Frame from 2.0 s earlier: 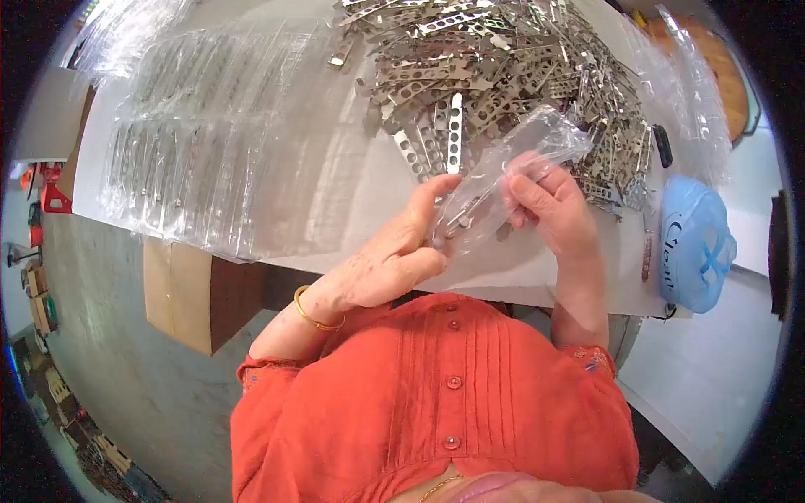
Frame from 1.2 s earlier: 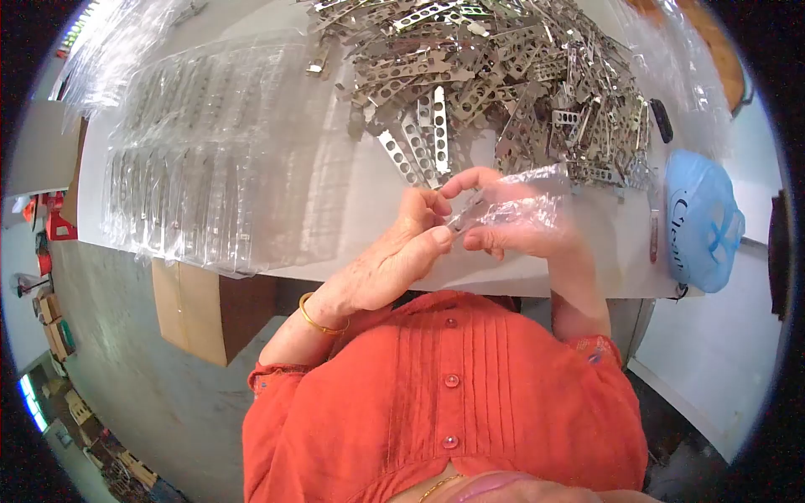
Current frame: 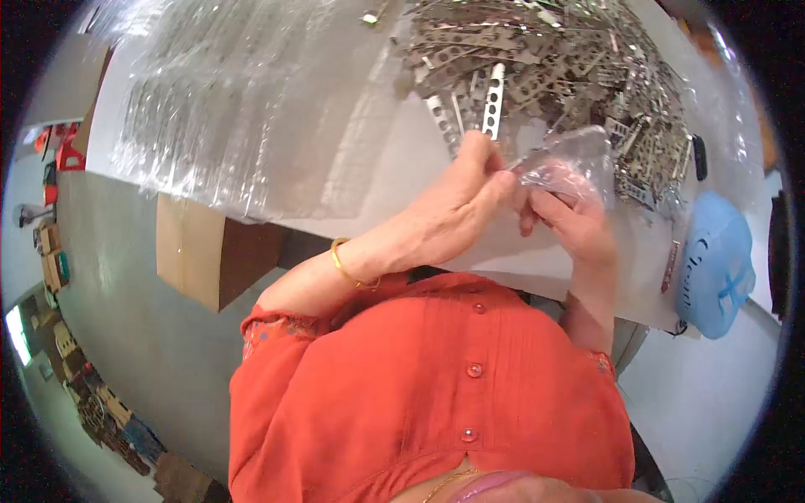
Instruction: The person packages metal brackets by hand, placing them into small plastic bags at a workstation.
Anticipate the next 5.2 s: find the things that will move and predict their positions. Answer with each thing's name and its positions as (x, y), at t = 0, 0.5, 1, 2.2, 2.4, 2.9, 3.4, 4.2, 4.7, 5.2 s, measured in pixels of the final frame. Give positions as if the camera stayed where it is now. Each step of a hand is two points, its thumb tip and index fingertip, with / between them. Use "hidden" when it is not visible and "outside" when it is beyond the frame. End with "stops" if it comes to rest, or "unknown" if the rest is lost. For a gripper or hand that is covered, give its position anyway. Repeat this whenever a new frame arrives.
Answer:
clear plastic bag with metal brackets: (553, 171) (556, 187) (547, 191) (534, 192) (528, 196) (538, 187) (536, 186) (526, 153) (528, 166) (532, 167)
left hand: (512, 177)/(501, 174) (512, 199)/(505, 198) (525, 204)/(517, 166) (518, 200)/(522, 191) (515, 199)/(517, 192) (475, 150)/(493, 151) (501, 199)/(498, 204) (450, 154)/(457, 155) (492, 184)/(486, 138) (492, 181)/(484, 159)
right hand: (535, 195)/(521, 178) (530, 202)/(523, 182) (506, 217)/(497, 190) (550, 197)/(539, 171) (540, 196)/(532, 174) (583, 174)/(570, 167) (588, 168)/(571, 159) (608, 169)/(597, 157) (595, 172)/(589, 160) (580, 175)/(578, 161)

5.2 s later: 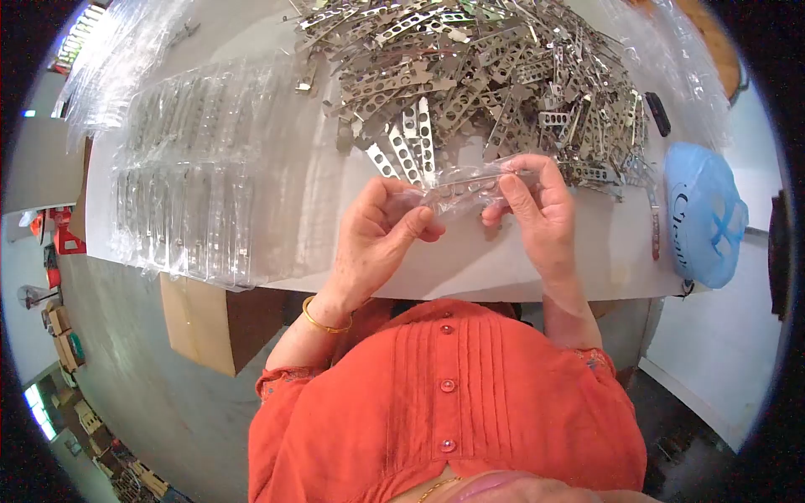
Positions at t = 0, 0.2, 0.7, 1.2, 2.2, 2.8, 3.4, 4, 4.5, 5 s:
clear plastic bag with metal brackets: (463, 189) (467, 187) (465, 183) (484, 210) (467, 191) (421, 217) (153, 105) (213, 96) (224, 92) (206, 103)
left hand: (429, 212)/(419, 194) (416, 202)/(414, 197) (372, 195)/(377, 190) (440, 241)/(437, 209) (400, 257)/(403, 244) (339, 282)/(336, 273) (130, 132)/(132, 139) (188, 114)/(188, 118) (200, 119)/(203, 118) (195, 111)/(196, 116)
right hand: (511, 181)/(509, 168) (516, 178)/(514, 165) (528, 180)/(529, 165) (485, 221)/(486, 205) (406, 215)/(416, 212) (361, 256)/(367, 234) (439, 206)/(431, 189) (437, 210)/(429, 200) (437, 220)/(428, 211) (445, 241)/(437, 227)

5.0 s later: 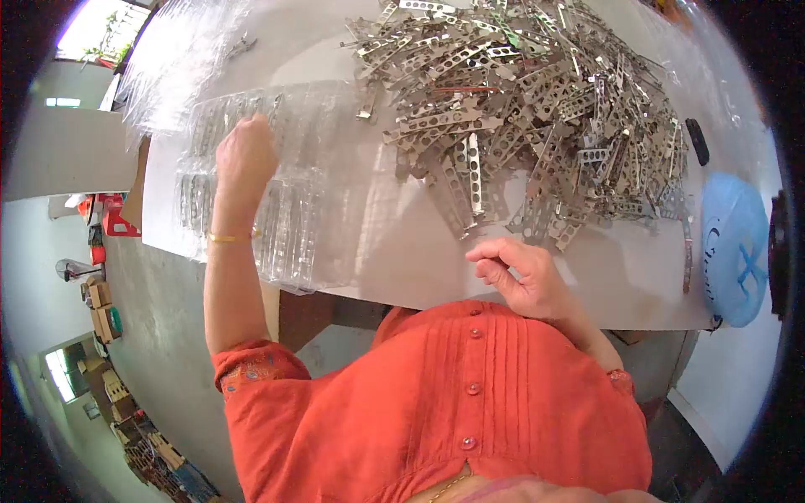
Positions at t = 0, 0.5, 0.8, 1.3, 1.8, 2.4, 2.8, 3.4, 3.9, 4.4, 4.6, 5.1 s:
perforated metal bracket: hidden hidden hidden hidden (544, 69) (570, 104) (494, 197) (502, 190) (506, 222) (502, 205) (501, 203) (509, 198)
left hand: (264, 134)/(264, 137) (449, 235)/(441, 234) (459, 238)/(449, 231) (455, 237)/(446, 231) (455, 242)/(449, 229) (458, 240)/(450, 228) (458, 209)/(459, 185) (448, 194)/(457, 194) (449, 203)/(463, 202) (461, 211)/(471, 214) (467, 217)/(475, 223) (481, 227)/(484, 236)
right hand: (484, 269)/(478, 256) (503, 266)/(499, 255) (545, 249)/(542, 238) (604, 62)/(605, 53) (560, 62)/(563, 58) (607, 114)/(612, 119) (553, 177)/(554, 184) (537, 192)/(530, 167) (534, 205)/(526, 191) (523, 205)/(522, 192) (518, 205)/(517, 188) (514, 213)/(514, 197)

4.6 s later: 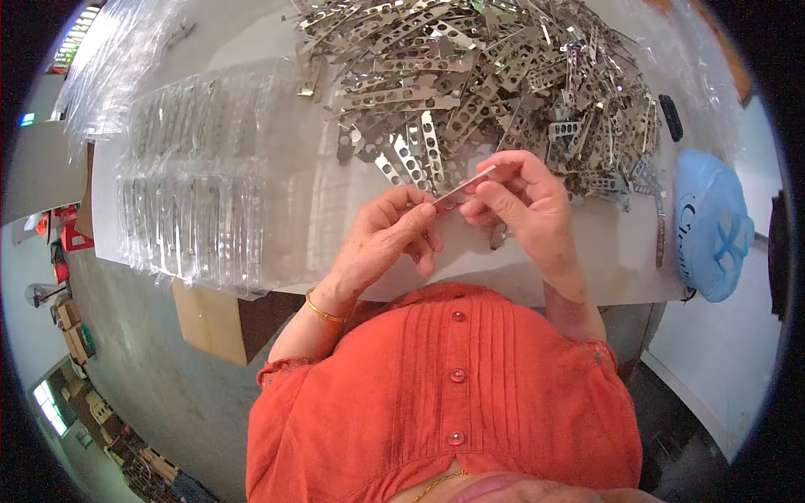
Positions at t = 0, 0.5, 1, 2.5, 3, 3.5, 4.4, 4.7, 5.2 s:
perforated metal bracket: (465, 185) (474, 179) (493, 183) (579, 161) (578, 159) (571, 158) (574, 155) (562, 165) (557, 167)
perforated metal bracket: hidden hidden hidden hidden (423, 24) (449, 57) (544, 155) (533, 168) (528, 168)
left hand: (426, 202)/(436, 207) (443, 213)/(446, 222) (460, 220)/(463, 227) (412, 35)/(399, 33) (419, 29)/(409, 25) (451, 35)/(448, 39) (527, 169)/(527, 172) (528, 181)/(531, 180) (519, 183)/(525, 179)
right hand: (485, 187)/(484, 168) (481, 196)/(479, 177) (472, 199)/(459, 203) (585, 150)/(550, 168) (580, 150)/(550, 169) (568, 149)/(548, 151) (553, 153)/(546, 158) (543, 165)/(536, 164) (538, 171)/(533, 166)

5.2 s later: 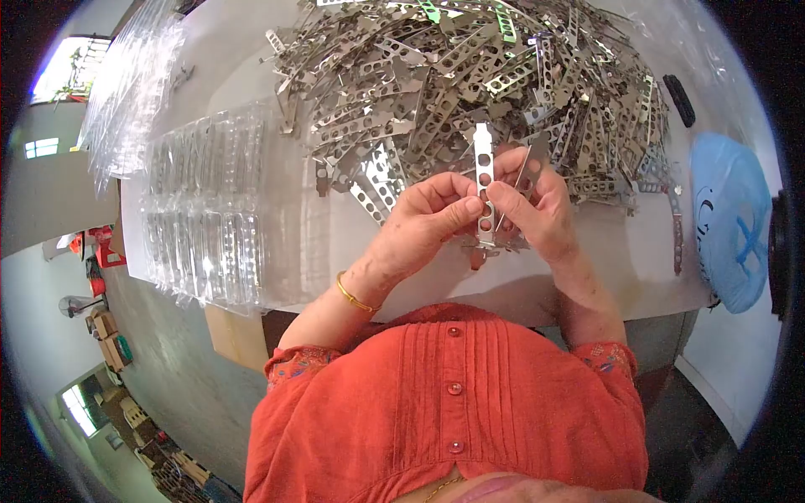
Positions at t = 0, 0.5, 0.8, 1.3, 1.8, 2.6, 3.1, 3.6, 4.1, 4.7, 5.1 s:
perforated metal bracket: (519, 180) (517, 182) (517, 182) (517, 179) (517, 179) (515, 180) (520, 182) (517, 188) (513, 185) (487, 182) (487, 180)
perforated metal bracket: (484, 185) (483, 187) (482, 188) (481, 188) (481, 188) (482, 190) (494, 186) (483, 202) (479, 187) (458, 183) (459, 183)
left hand: (474, 202)/(483, 197) (473, 202)/(483, 200) (474, 204)/(482, 200) (473, 206)/(480, 201) (473, 206)/(480, 204) (472, 200)/(478, 205) (487, 224)/(478, 218) (494, 226)/(472, 221) (486, 213)/(480, 205) (450, 182)/(460, 196) (452, 182)/(461, 194)
right hand: (495, 187)/(493, 182) (491, 192)/(493, 183) (492, 191)/(494, 185) (490, 191)/(492, 186) (493, 188)/(493, 186) (489, 190)/(494, 185) (500, 184)/(489, 179) (499, 183)/(483, 182) (495, 186)/(474, 172) (482, 200)/(467, 164) (492, 179)/(488, 183)

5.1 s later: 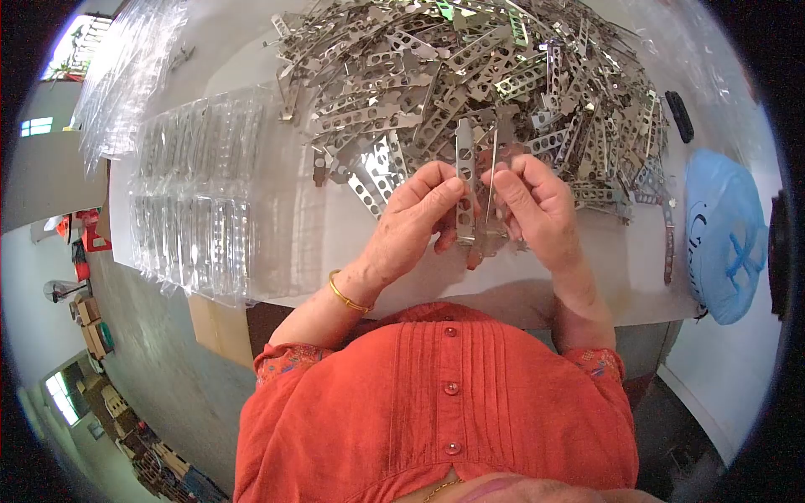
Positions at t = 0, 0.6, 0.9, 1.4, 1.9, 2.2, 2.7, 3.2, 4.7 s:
perforated metal bracket: (493, 180) (490, 184) (490, 186) (489, 186) (487, 191) (485, 194) (486, 192) stops
perforated metal bracket: (465, 181) (470, 183) (471, 184) (471, 185) (472, 191) (477, 194) (469, 192) (469, 180) (472, 188)
left hand: (458, 180)/(466, 192) (462, 181)/(469, 197) (463, 183)/(471, 197) (461, 182)/(470, 196) (465, 194)/(474, 200) (474, 201)/(478, 211) (475, 202)/(478, 204) (469, 202)/(464, 166) (473, 208)/(471, 177)
right hand: (499, 179)/(493, 183) (488, 190)/(495, 201) (490, 189)/(497, 200) (488, 190)/(494, 199) (495, 181)/(491, 189) (492, 183)/(483, 179) (492, 190)/(494, 191) (503, 179)/(507, 186) (493, 185)/(501, 191)

